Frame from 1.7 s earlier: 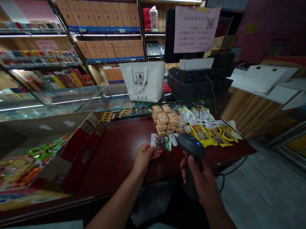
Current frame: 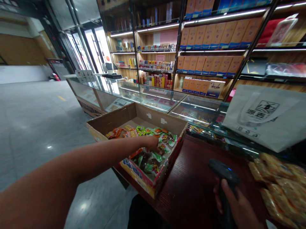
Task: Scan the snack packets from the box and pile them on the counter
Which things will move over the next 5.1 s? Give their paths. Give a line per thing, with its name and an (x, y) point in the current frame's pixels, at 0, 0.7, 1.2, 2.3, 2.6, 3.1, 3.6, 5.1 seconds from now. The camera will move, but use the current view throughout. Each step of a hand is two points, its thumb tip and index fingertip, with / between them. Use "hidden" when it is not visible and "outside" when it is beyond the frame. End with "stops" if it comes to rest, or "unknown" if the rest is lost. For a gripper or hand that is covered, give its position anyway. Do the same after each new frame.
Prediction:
black handheld barcode scanner: (225, 179) (270, 205) outside outside outside outside outside outside
green-edged clear packet of brown snack: hidden (204, 163) outside outside outside outside outside (265, 202)
right hand: (221, 179)/(217, 185) (266, 213)/(247, 202) outside outside outside outside outside unknown

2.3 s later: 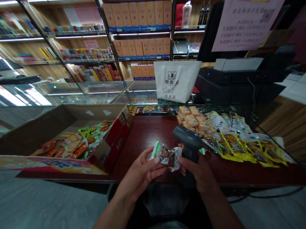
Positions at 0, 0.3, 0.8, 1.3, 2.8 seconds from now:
black handheld barcode scanner: (189, 144) (192, 145) (188, 148) (197, 148) (194, 159)
green-edged clear packet of brown snack: (167, 156) (160, 160) (169, 171) (174, 167) (163, 136)
left hand: (163, 160)/(159, 148) (159, 153)/(158, 144) (173, 157)/(173, 150) (166, 153)/(167, 160) (157, 140)/(155, 138)
right hand: (177, 157)/(178, 148) (179, 157)/(182, 147) (176, 163)/(179, 157) (182, 157)/(187, 150) (193, 166)/(183, 168)

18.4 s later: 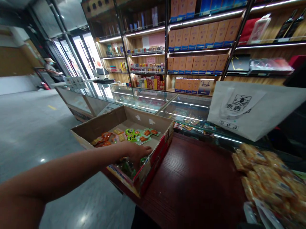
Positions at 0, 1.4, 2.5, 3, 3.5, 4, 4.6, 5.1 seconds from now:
green-edged clear packet of brown snack: hidden (190, 179) outside (240, 218) outside outside outside outside
left hand: (143, 168)/(153, 153) (180, 182)/(174, 179) outside outside/(226, 216) outside outside outside outside

